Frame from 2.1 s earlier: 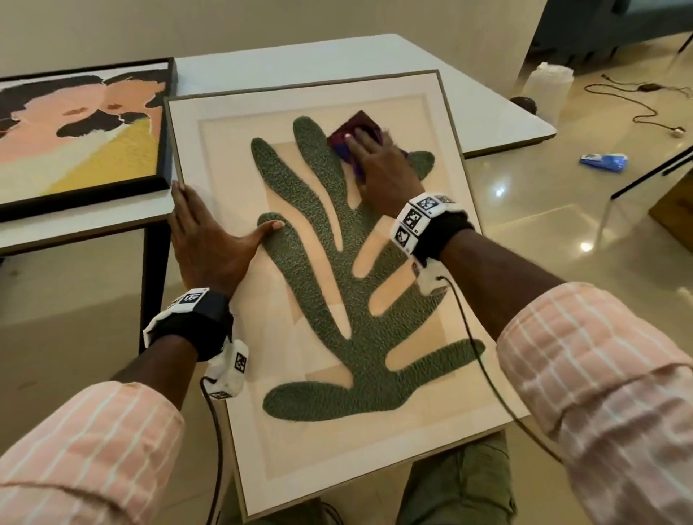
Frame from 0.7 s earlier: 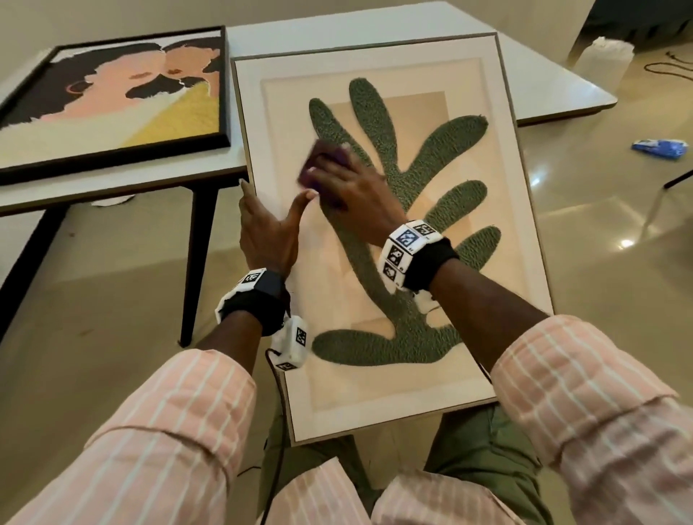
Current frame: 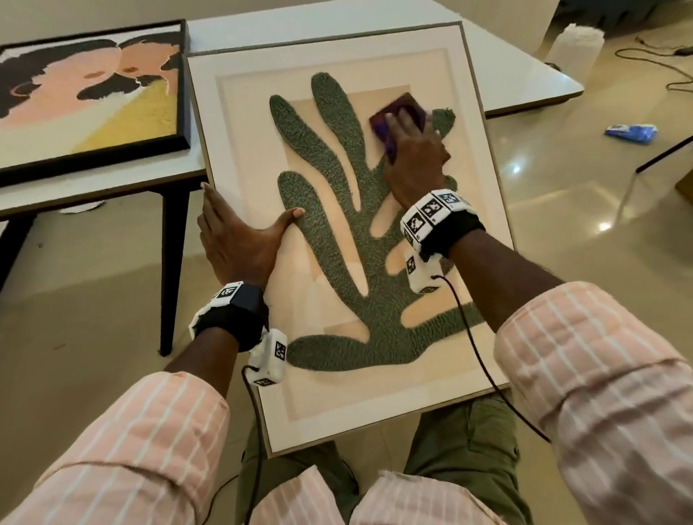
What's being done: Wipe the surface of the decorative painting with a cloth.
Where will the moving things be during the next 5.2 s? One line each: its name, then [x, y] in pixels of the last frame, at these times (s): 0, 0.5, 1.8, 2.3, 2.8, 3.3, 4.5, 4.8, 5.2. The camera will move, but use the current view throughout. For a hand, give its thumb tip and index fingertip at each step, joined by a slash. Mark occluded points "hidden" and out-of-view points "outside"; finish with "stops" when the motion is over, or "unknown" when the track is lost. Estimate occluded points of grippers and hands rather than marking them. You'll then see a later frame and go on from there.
framed green leaf painting: [361, 220] [362, 222] [365, 219] [365, 221] [362, 224] [362, 225] [370, 229] stops
purple and red checked cloth: [397, 123] [442, 157] [343, 185] [410, 165] [373, 207] [253, 262] [472, 186] [411, 234] [284, 251]
left hand: [297, 206]/[203, 187] [298, 204]/[204, 186] [310, 226]/[220, 228] [315, 227]/[223, 230] [308, 228]/[224, 230] [216, 272]/[220, 266] [331, 265]/[238, 263] [330, 266]/[238, 263] [228, 293]/[224, 275]
right hand: [385, 156]/[388, 116] [416, 175]/[442, 143] [341, 217]/[338, 179] [402, 200]/[410, 160] [354, 239]/[369, 198] [263, 298]/[235, 268] [450, 215]/[475, 179] [385, 264]/[412, 226] [276, 301]/[265, 256]

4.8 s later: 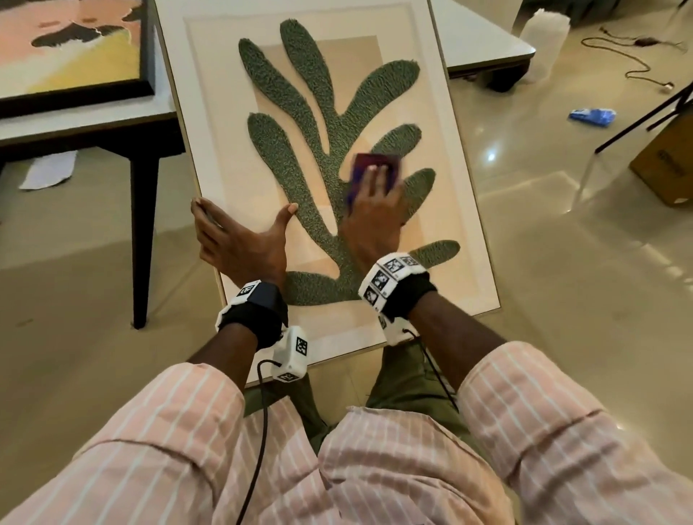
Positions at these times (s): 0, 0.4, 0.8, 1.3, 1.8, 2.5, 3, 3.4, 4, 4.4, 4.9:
purple and red checked cloth: [374, 175] [251, 189] [273, 206] [345, 193] [437, 169] [256, 243] [304, 270] [357, 230] [389, 236] [441, 261] [406, 288]
left hand: [295, 201]/[205, 202] [193, 220]/[191, 211] [241, 205]/[202, 214] [301, 218]/[201, 219] [302, 218]/[202, 221] [200, 245]/[199, 225] [272, 246]/[205, 242] [282, 245]/[206, 242] stops
right hand: [349, 205]/[374, 168] [244, 239]/[232, 195] [277, 249]/[256, 213] [352, 224]/[344, 189] [426, 201]/[436, 162] [259, 289]/[241, 250] [329, 296]/[296, 270] [372, 262]/[353, 230] [385, 276]/[388, 235] [424, 297]/[437, 258] [390, 328]/[403, 286]

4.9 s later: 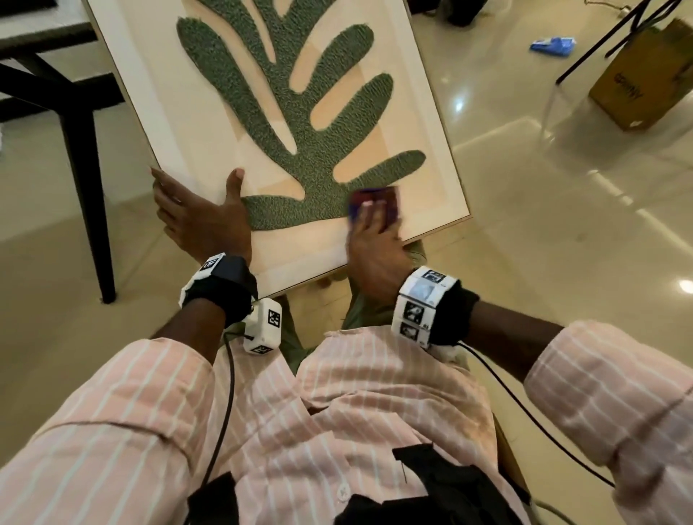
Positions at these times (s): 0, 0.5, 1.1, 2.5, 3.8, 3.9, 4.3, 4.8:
framed green leaf painting: [280, 76] [281, 81] [276, 81] [266, 65] [267, 79] [264, 83] [263, 93] [262, 107]
purple and red checked cloth: [372, 206] [224, 251] [233, 127] outside outside outside outside [379, 40]
left hand: [239, 167]/[151, 170] [149, 175]/[176, 200] [150, 171]/[142, 164] outside outside outside outside outside
right hand: [360, 248]/[369, 205] [229, 302]/[194, 284] [254, 142]/[234, 99] outside outside outside outside [373, 8]/[375, 23]

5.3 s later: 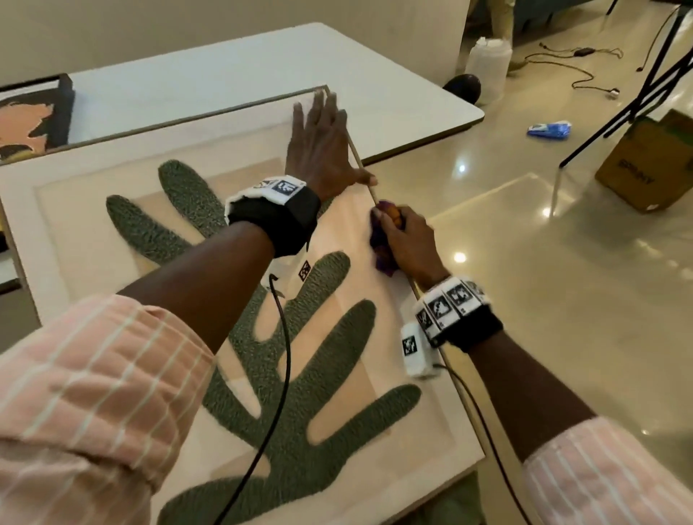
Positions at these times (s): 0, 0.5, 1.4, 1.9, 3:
purple and red checked cloth: [384, 235] [408, 292] [386, 263] [391, 267] [433, 369]
left hand: [376, 181]/[343, 115] [384, 211]/[364, 189] [377, 224]/[369, 191] [377, 227]/[371, 214] [403, 294]/[370, 236]
right hand: [378, 211]/[382, 215] [397, 269]/[401, 268] [386, 237]/[396, 249] [387, 242]/[398, 254] [415, 337]/[423, 348]

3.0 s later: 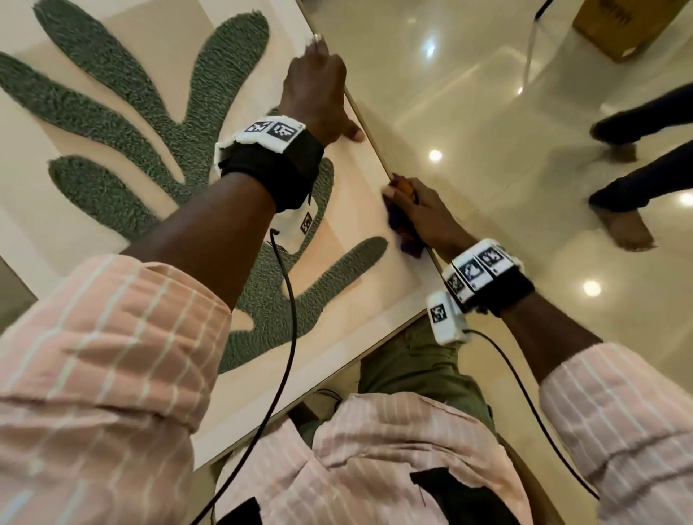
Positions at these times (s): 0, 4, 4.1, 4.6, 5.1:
framed green leaf painting: [200, 162] [218, 147] [228, 148] [226, 147] [215, 146]
purple and red checked cloth: [403, 214] [318, 316] [325, 306] [353, 286] [228, 414]
left hand: [364, 141]/[320, 80] [98, 249]/[94, 254] [103, 244]/[161, 254] [113, 250]/[183, 255] [98, 242]/[167, 234]
right hand: [383, 187]/[391, 196] [359, 290]/[347, 300] [363, 286]/[357, 286] [374, 257]/[357, 259] [230, 373]/[206, 396]

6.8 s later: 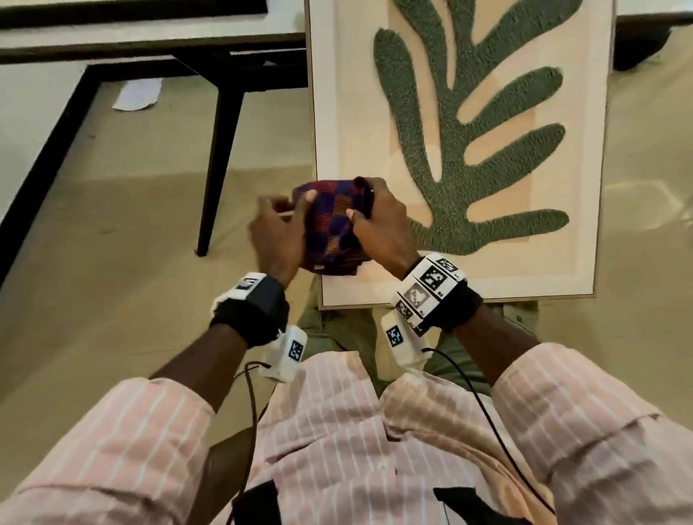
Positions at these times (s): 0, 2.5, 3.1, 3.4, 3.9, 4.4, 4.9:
framed green leaf painting: [453, 100] [484, 51] [511, 53] [507, 44] [513, 38] [532, 26] [548, 20]
purple and red checked cloth: [334, 225] [342, 89] outside outside outside outside outside
left hand: [311, 192]/[292, 202] [312, 51]/[292, 40] outside outside outside outside outside
right hand: [353, 214]/[358, 182] outside outside outside outside outside outside

